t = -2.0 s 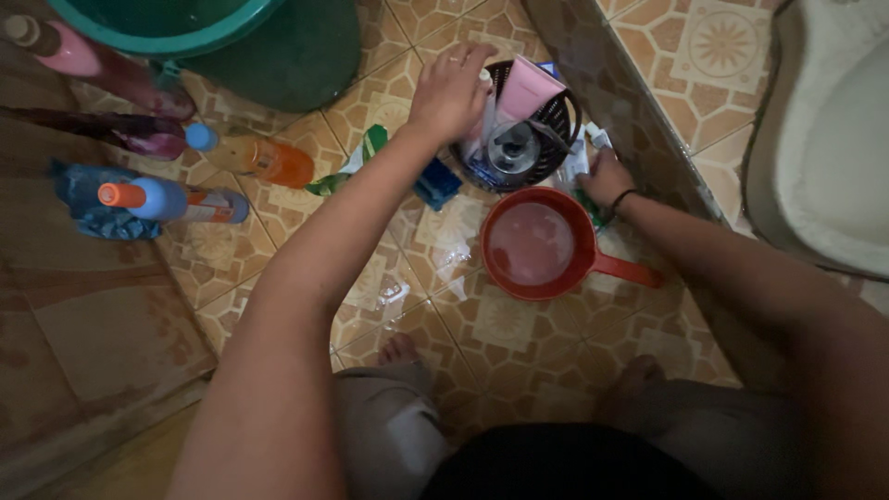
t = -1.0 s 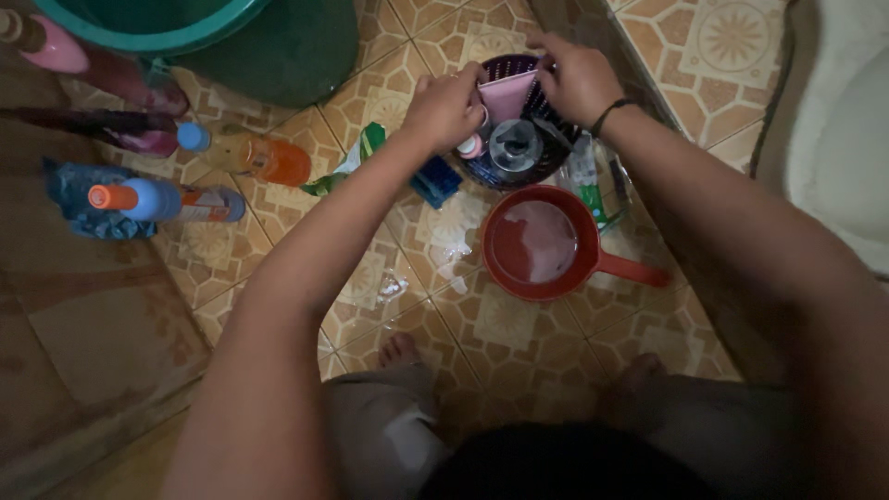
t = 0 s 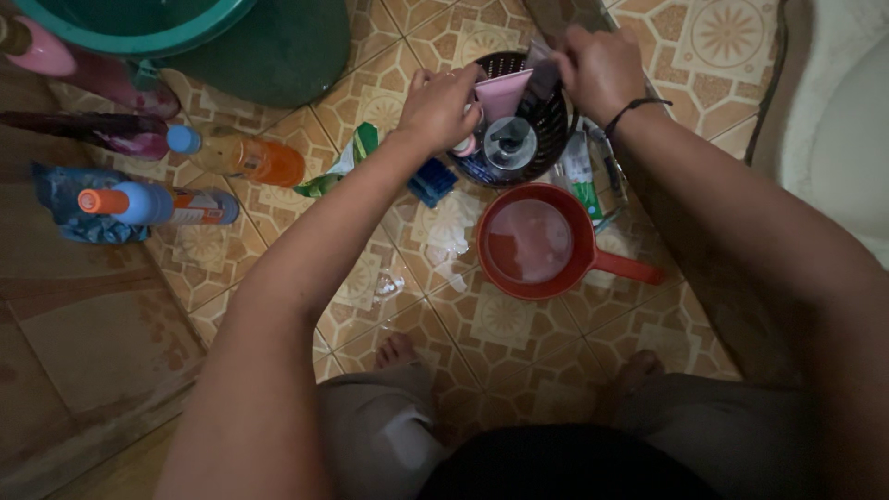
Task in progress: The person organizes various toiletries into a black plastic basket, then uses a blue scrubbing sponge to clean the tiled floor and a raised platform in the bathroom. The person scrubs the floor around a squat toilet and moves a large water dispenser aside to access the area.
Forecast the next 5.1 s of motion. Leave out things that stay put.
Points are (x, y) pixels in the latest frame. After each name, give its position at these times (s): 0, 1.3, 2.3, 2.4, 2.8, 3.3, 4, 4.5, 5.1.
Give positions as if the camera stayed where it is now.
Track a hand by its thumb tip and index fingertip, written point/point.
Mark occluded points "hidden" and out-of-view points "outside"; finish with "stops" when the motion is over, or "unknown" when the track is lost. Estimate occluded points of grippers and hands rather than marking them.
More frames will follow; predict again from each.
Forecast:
black plastic basket: (511, 119) (511, 119) (511, 119) (511, 119) (511, 119) (511, 119) (511, 119) (504, 122) (497, 88)
pink squeeze tube: (501, 96) (486, 54) stops
gray squeeze tube: (542, 69) (533, 25) stops
green and white toothpaste tube: (581, 176) (596, 143) (542, 59) stops
blue and white toothpaste tube: hidden (611, 186) (611, 186) (611, 186) (580, 178) (593, 172) (562, 131) (539, 174) (504, 130)
blue toothbrush: hidden hidden (558, 171) (558, 171) (558, 171) (558, 171) (558, 171) (556, 156) (554, 141)
small white-capped spray bottle: hidden (471, 114) (471, 119) (472, 118) (473, 119) (472, 116) (472, 121) (454, 73) (454, 73)
left hand: (477, 110)/(478, 76) (466, 122)/(472, 91) (468, 136)/(476, 105) (467, 138)/(475, 107) (466, 141)/(476, 105) (463, 142)/(471, 107) (469, 145)/(478, 113) (483, 193)/(480, 182) (474, 156)/(488, 148)
right hand: (555, 56)/(571, 57) (606, 145)/(618, 140) (600, 97)/(593, 83) (604, 114)/(608, 105) (585, 189)/(590, 158) (591, 184)/(583, 176) (562, 130)/(560, 119) (575, 148)/(560, 132) (543, 170)/(564, 133)

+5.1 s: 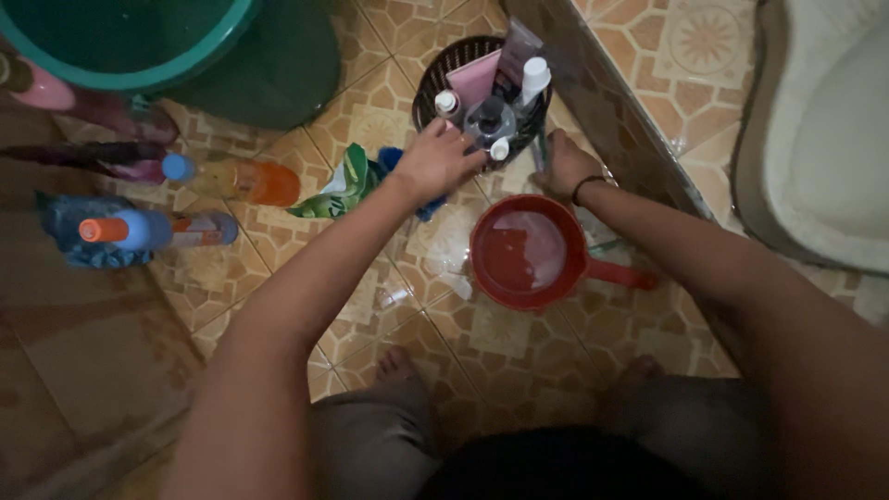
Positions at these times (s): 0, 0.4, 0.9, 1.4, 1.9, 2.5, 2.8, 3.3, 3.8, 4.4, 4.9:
blue and white toothpaste tube: (500, 147) (500, 147) (500, 147) (500, 147) (500, 147) (476, 148) (498, 145) (514, 148) (514, 139) (496, 126) (499, 128)
blue toothbrush: (543, 150) (556, 132) (535, 191) (510, 259) (507, 228) (520, 99) (524, 97) (531, 95) (539, 92) stops
teal toothbrush: (606, 246) (606, 246) (606, 246) (606, 246) (606, 246) (606, 246) (606, 246) (606, 246) (568, 185) (522, 110) (531, 92)
left hand: (463, 170)/(476, 162) (462, 174)/(474, 145) (459, 153)/(475, 131) (484, 184)/(494, 163) (518, 251)/(519, 237) (481, 163)/(469, 127) (498, 154)/(497, 130) (508, 161)/(515, 134) (504, 162)/(506, 124) (488, 144)/(493, 117) (494, 132)/(491, 114)
right hand: (534, 179)/(553, 141) (555, 154)/(558, 155) (515, 271)/(508, 253) (526, 277)/(534, 275) (526, 240)/(534, 240) (542, 83)/(537, 72) (533, 104)/(531, 103) (534, 100)/(543, 80) (584, 242)/(582, 236) (520, 121)/(510, 100) (518, 146)/(515, 129)

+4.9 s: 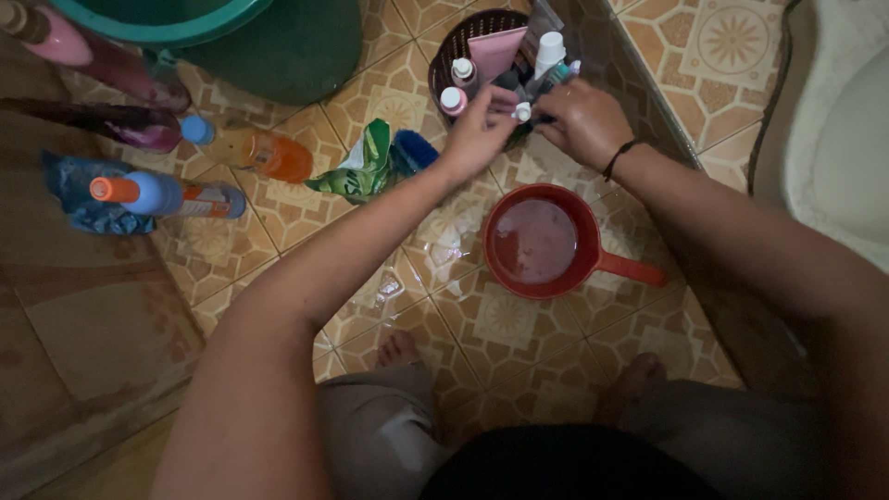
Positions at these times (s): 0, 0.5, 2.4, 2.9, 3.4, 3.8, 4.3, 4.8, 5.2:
black plastic basket: (495, 76) (495, 76) (495, 76) (495, 76) (495, 76) (495, 76) (461, 63) (343, 142) (291, 188)
blue and white toothpaste tube: (522, 112) (546, 107) (505, 89) stops
teal toothbrush: (558, 76) (539, 56) stops
green detergent pouch: (358, 167) (358, 167) (358, 167) (358, 167) (358, 167) (358, 167) (353, 175) (294, 272) (281, 279)
orange bottle with blue cap: (254, 150) (254, 150) (254, 150) (254, 150) (254, 150) (254, 150) (254, 150) (254, 150) (195, 163)
left hand: (516, 117)/(514, 99) (538, 162)/(550, 120) outside outside outside (398, 158)/(388, 81) (331, 158)/(330, 160) (254, 248)/(260, 250) (236, 259)/(241, 269)
right hand: (540, 131)/(539, 113) (563, 109)/(558, 95) unknown

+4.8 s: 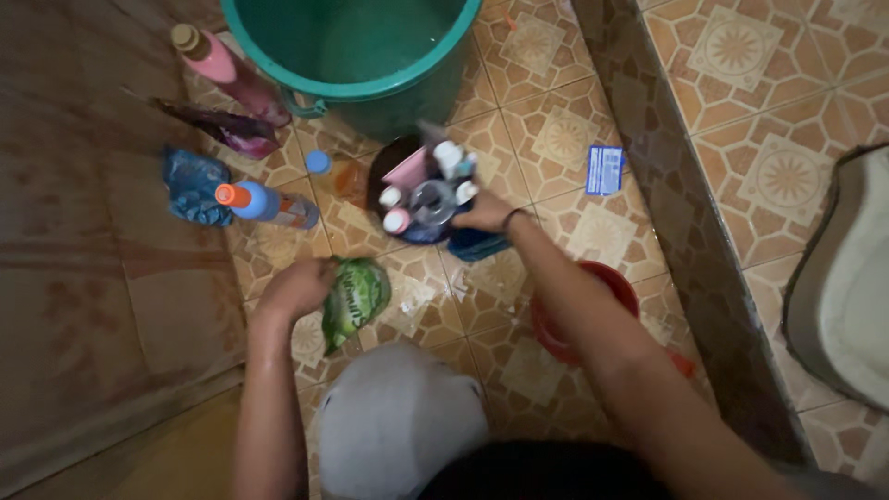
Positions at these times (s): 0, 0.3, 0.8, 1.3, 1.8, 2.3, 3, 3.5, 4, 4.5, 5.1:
black plastic basket: (420, 190) (373, 226) (365, 222) (365, 222) (365, 222) (365, 222) (365, 222) (365, 222) hidden hidden hidden
red water dipper: (585, 311) (585, 311) (585, 311) (585, 311) (576, 311) (573, 262) (518, 119) (508, 125) stops
green detergent pouch: (354, 299) (335, 299) (329, 288) (329, 288) (329, 288) (329, 288) (329, 288) hidden hidden hidden hidden
blue scrub brush: (478, 244) (478, 244) (482, 233) (498, 209) (736, 100) (841, 64) outside outside outside outside outside
orange bottle with blue cap: (339, 174) (293, 186) (297, 191) (297, 191) (297, 191) (297, 191) (297, 191) hidden hidden hidden hidden
left hand: (331, 273)/(332, 273) (307, 277)/(306, 285) (330, 249)/(305, 232) (535, 307)/(536, 304) (598, 360)/(640, 329) (562, 214)/(561, 218) (519, 76)/(498, 35) outside outside outside outside
right hand: (455, 223)/(464, 180) (402, 261)/(420, 207) (482, 279)/(480, 257) (497, 204)/(502, 197) (693, 136)/(774, 80) (803, 116)/(878, 62) outside outside outside outside outside

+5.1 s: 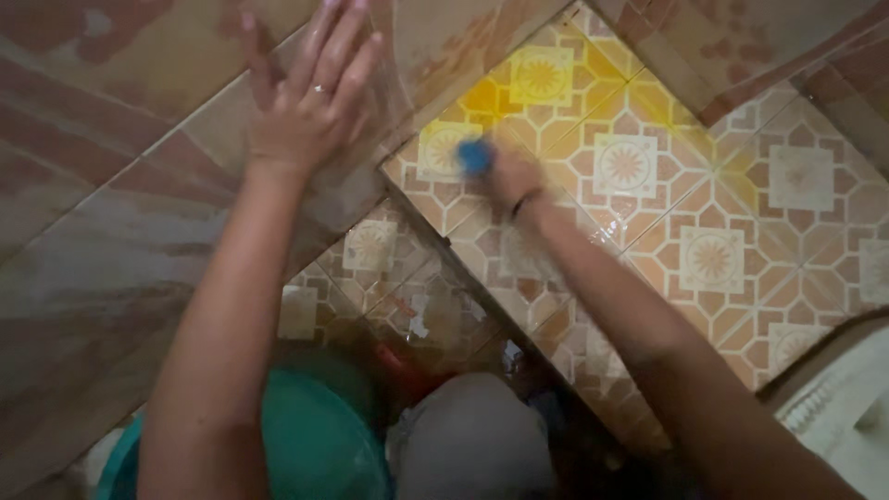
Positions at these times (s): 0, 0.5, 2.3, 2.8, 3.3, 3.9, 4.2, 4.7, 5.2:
blue scrub brush: (474, 156) (469, 149) (722, 233) (615, 278) (622, 360) (669, 172) (509, 290) (506, 190) (571, 131)
left hand: (342, 85)/(364, 44) (335, 83)/(352, 43) (327, 82)/(341, 45) (564, 240)/(578, 213) (554, 257)/(564, 225) (525, 245)/(537, 217) (455, 230)/(436, 205) (435, 276)/(428, 264) (456, 251)/(444, 252)
right hand: (480, 190)/(496, 157) (470, 171)/(471, 143) (674, 253)/(681, 238) (642, 275)/(646, 262) (667, 342)/(664, 317) (659, 193)/(660, 195) (542, 254)/(547, 243) (513, 220)/(526, 194) (552, 165)/(570, 134)

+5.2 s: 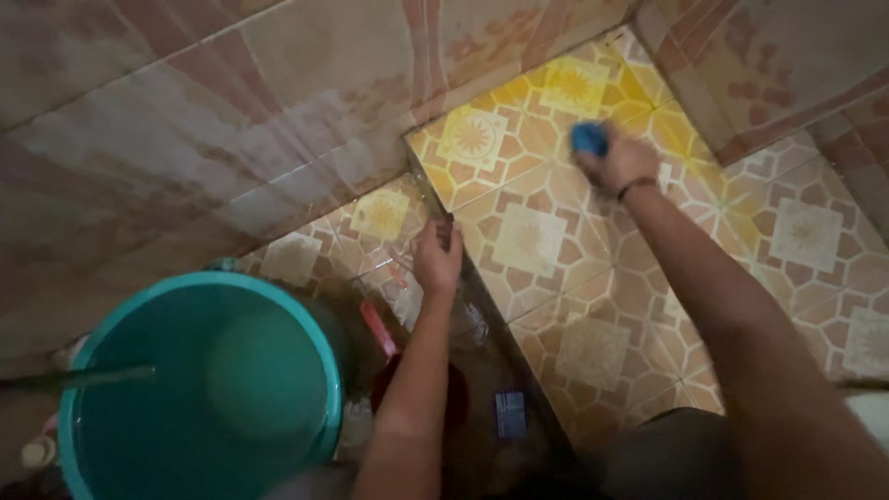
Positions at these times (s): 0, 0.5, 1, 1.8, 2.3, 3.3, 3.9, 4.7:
blue scrub brush: (589, 139) (599, 117) (575, 130) (406, 146) (436, 125) (473, 171) (575, 205) (584, 69)
left hand: (456, 228)/(446, 229) (457, 227)/(446, 228) (457, 222)/(445, 224) (454, 206)/(432, 203) (451, 211)/(430, 206) (449, 210)/(431, 207) (451, 208)/(432, 199) (540, 191)/(532, 160)
right hand: (564, 167)/(587, 143) (567, 144)/(592, 126) (567, 155)/(585, 136) (415, 165)/(416, 133) (450, 143)/(438, 110) (489, 171)/(504, 141) (575, 226)/(594, 200) (570, 95)/(589, 80)

